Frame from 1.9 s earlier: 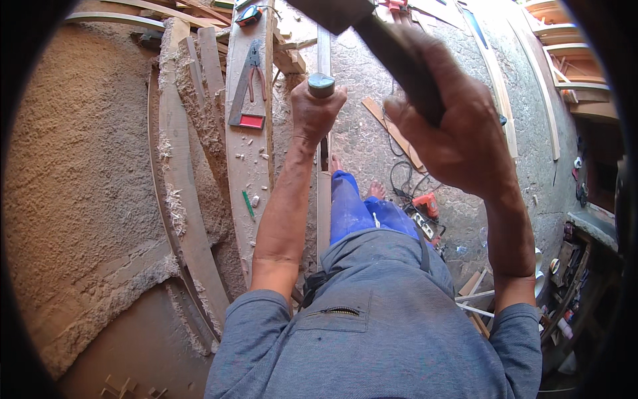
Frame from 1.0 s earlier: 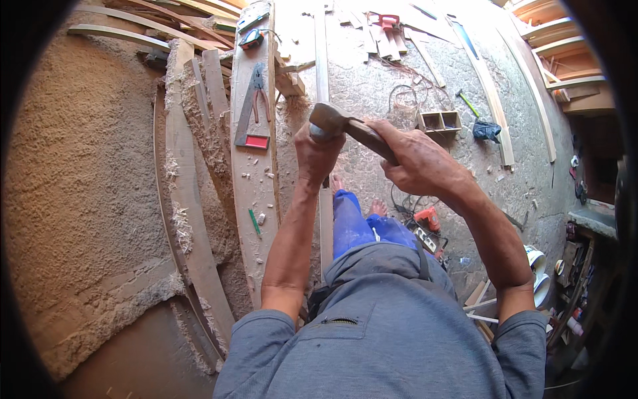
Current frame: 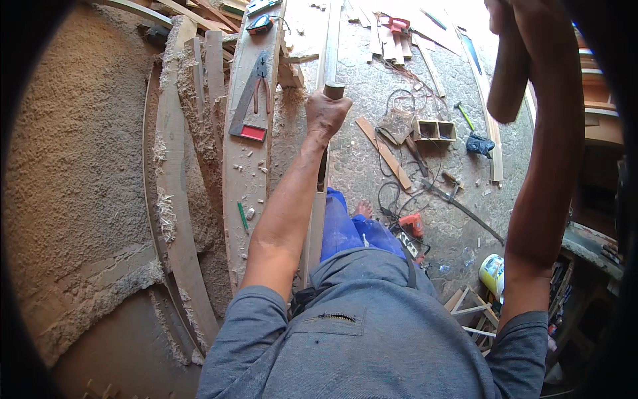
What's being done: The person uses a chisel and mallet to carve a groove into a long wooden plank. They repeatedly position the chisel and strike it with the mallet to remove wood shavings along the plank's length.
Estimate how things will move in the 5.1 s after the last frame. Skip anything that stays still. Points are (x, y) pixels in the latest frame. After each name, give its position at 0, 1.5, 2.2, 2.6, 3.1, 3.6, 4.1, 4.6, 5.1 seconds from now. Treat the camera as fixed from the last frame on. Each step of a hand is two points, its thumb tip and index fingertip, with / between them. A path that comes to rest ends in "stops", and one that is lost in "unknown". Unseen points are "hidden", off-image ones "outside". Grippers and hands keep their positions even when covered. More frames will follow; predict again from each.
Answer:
wooden-handled chisel: (333, 94) (309, 127) (321, 126) (327, 125) (327, 113) (331, 142) (333, 123) (333, 113) (336, 105)
wooden-handled hatchet (mallet): (512, 40) (404, 187) (381, 152) (395, 146) (393, 147) (378, 152) (456, 80) (516, 117) (428, 103)
left hand: (343, 99)/(339, 101) (338, 119)/(328, 123) (358, 141)/(350, 127) (351, 127)/(344, 122) (359, 120)/(351, 117) (357, 138)/(353, 127) (352, 129)/(343, 129) (352, 118)/(344, 121) (350, 119)/(343, 121)
right hand: outside (396, 204)/(401, 181) (398, 187)/(393, 134) (405, 180)/(413, 122) (404, 179)/(403, 130) (395, 182)/(385, 147) (421, 128)/(418, 92) (498, 35)/(514, 4) (429, 146)/(428, 90)

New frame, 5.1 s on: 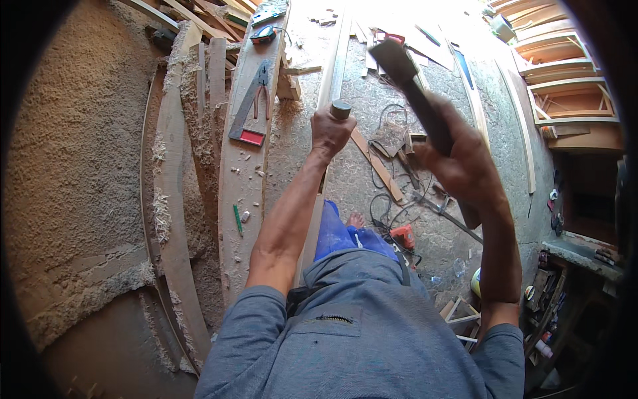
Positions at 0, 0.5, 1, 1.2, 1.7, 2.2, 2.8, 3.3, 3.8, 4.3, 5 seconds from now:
wooden-handled chisel: (340, 112) (317, 107) (326, 103) (318, 106) (312, 108) (310, 173) (295, 163) (295, 137) (243, 171) (269, 162) (287, 164)
wooden-handled hatchet (mallet): (425, 108) (410, 49) (485, 35) (347, 103) (406, 183) (399, 192) (392, 191) (403, 206) (398, 224) (385, 220) (323, 160)
left hand: (352, 126)/(346, 128) (329, 114)/(324, 115) (335, 110)/(329, 111) (332, 109)/(325, 111) (325, 114)/(319, 117) (331, 154)/(320, 157) (323, 162)/(314, 162) (321, 136)/(308, 138) (273, 155)/(262, 163) (298, 152)/(285, 157) (312, 157)/(304, 149)
right hand: (425, 145)/(426, 97) (395, 79)/(394, 52) outside (376, 94)/(377, 77) (397, 196)/(404, 176) (389, 203)/(392, 188) (384, 200)/(390, 189) (394, 215)/(399, 208) (390, 236)/(391, 228) (377, 235)/(384, 218) (336, 192)/(329, 139)

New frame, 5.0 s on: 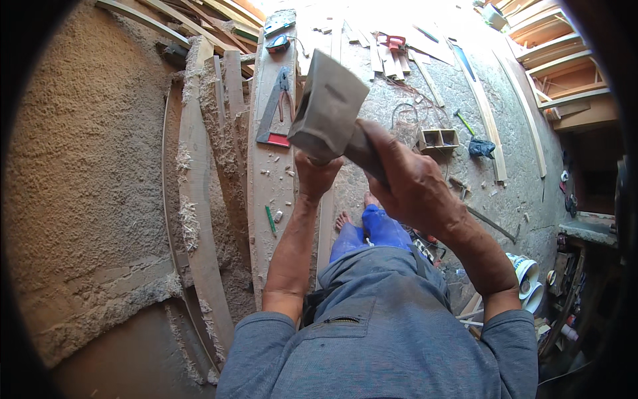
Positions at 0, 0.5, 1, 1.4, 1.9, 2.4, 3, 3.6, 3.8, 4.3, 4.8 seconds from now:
wooden-handled chisel: (318, 161) (325, 160) (322, 137) (308, 227) (287, 117) (286, 114) (312, 107) (323, 105) (326, 105) (334, 103) (328, 93)
wooden-handled hatchet (mallet): (359, 148) (564, 127) (385, 170) (395, 174) (405, 187) (397, 184) (394, 137) (353, 114) (366, 108) (368, 105) (368, 40)
left hand: (341, 152)/(333, 145) (345, 160)/(335, 157) (341, 140)/(332, 147) (332, 221)/(318, 220) (319, 104)/(306, 113) (311, 103)/(302, 110) (332, 103)/(321, 107) (348, 103)/(343, 93) (353, 102)/(347, 96) (357, 96)/(352, 92) (352, 96)/(347, 94)
right hand: (372, 177)/(363, 127) (503, 91)/(515, 53) (380, 193)/(384, 155) (385, 192)/(391, 159) (394, 200)/(402, 180) (388, 196)/(394, 178) (378, 155)/(385, 122) (375, 134)/(358, 99) (376, 126)/(363, 88) (379, 122)/(368, 93) (389, 77)/(385, 64)

